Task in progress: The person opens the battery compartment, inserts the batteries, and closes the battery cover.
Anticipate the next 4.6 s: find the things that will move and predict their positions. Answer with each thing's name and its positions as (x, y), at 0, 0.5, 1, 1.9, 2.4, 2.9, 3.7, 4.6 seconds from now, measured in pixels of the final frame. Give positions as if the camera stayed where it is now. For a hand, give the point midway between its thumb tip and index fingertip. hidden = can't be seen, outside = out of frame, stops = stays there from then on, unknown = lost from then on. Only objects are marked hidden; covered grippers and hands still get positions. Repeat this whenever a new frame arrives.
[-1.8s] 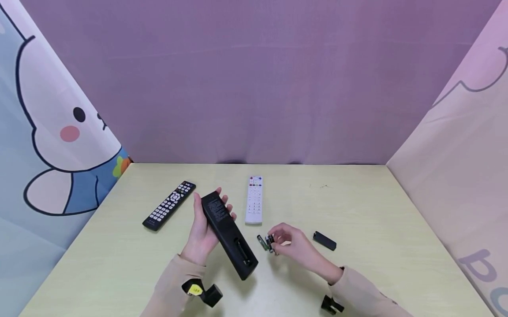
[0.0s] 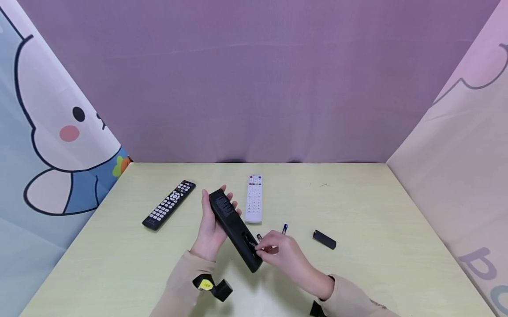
green and black battery: (255, 247) (256, 252) (256, 251) (253, 248) (252, 249) (251, 248) (250, 250) (243, 252)
right hand: (256, 254) (256, 258) (254, 253) (253, 250) (253, 251) (252, 250) (256, 250) (266, 242)

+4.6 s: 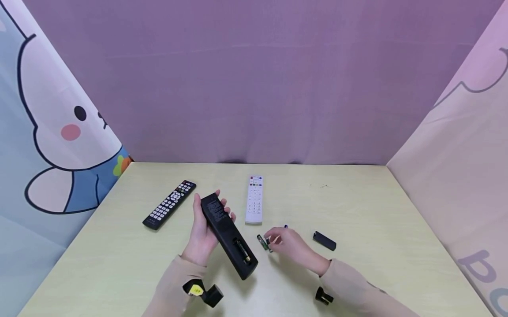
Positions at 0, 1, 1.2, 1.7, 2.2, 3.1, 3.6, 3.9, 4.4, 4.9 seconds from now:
green and black battery: (262, 242) (262, 242) (262, 242) (259, 239) (260, 237) (261, 234) (257, 238) (257, 239) (256, 238) (260, 232)
right hand: (266, 243) (258, 240) (258, 242) (256, 242) (256, 235) (258, 230) (254, 235) (253, 237) (254, 238) (256, 233)

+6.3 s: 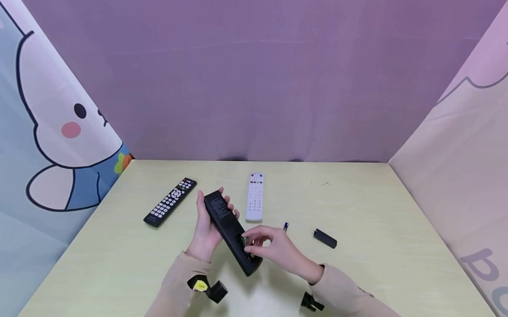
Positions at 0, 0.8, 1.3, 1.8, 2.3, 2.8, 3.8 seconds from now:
green and black battery: hidden (247, 248) (248, 249) hidden hidden hidden (239, 242)
green and black battery: (248, 246) (243, 247) (243, 249) (245, 251) (245, 253) (244, 253) (235, 244)
right hand: (241, 243) (239, 256) (240, 259) (240, 259) (241, 260) (240, 260) (239, 264)

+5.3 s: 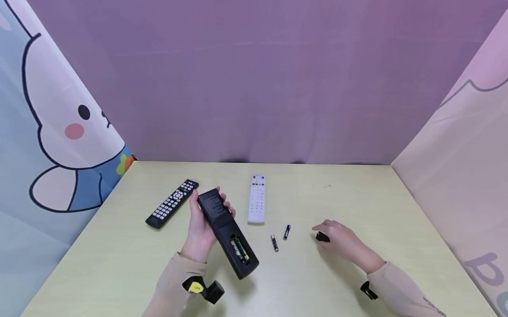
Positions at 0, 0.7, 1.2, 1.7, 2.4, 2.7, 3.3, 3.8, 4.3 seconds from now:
large black remote control: (229, 233) (230, 234) (232, 233) (234, 232) (238, 230) (239, 230) stops
green and black battery: (242, 248) (244, 249) (246, 249) (248, 247) (252, 245) (254, 244) (256, 244) (256, 244) hidden
green and black battery: (237, 251) (239, 252) (241, 251) (243, 249) (248, 247) (250, 246) stops
black battery cover: (324, 238) (323, 238) (318, 235) (301, 232) (282, 232) (275, 234) (268, 238) (262, 239) (260, 240)
left hand: (205, 187) (207, 188) (208, 187) (211, 187) (214, 186) stops
right hand: (316, 237) (318, 239) (313, 236) (294, 228) (277, 225) (271, 227) (263, 231) (257, 233) (255, 236)

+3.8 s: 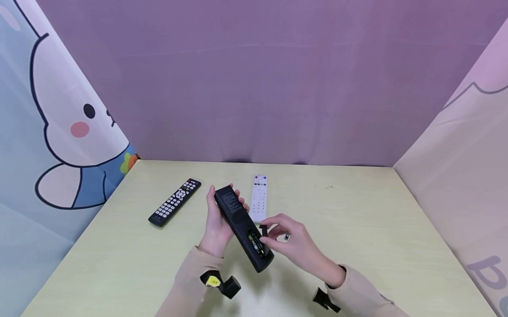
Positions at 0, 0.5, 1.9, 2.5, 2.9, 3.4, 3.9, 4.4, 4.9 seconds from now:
black battery cover: (264, 236) (262, 237) (261, 242) (259, 242) stops
right hand: (259, 232) (257, 234) (252, 241) (251, 239) (247, 247) (250, 240) (246, 250) (247, 250) (251, 248)

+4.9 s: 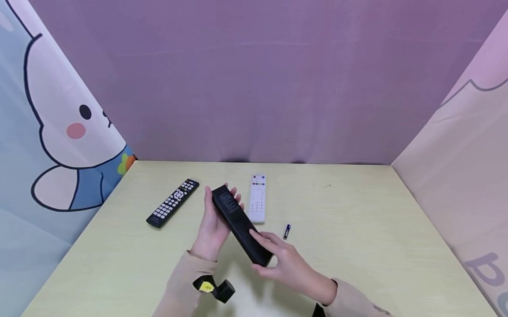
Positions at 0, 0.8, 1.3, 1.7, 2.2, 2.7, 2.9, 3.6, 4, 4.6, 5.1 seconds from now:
large black remote control: (241, 226) (242, 224) (242, 224) (241, 225) (240, 224) (225, 216) (217, 215) (204, 209) (202, 209) (203, 211) (205, 213)
left hand: (215, 186) (224, 199) (227, 209) (228, 209) (227, 205) (219, 198) (213, 196) (205, 193) (207, 192) (209, 197) (211, 203)
right hand: (250, 249) (255, 246) (256, 245) (256, 245) (258, 250) (268, 249) (272, 248) (292, 246) (299, 245) (302, 249) (304, 250)

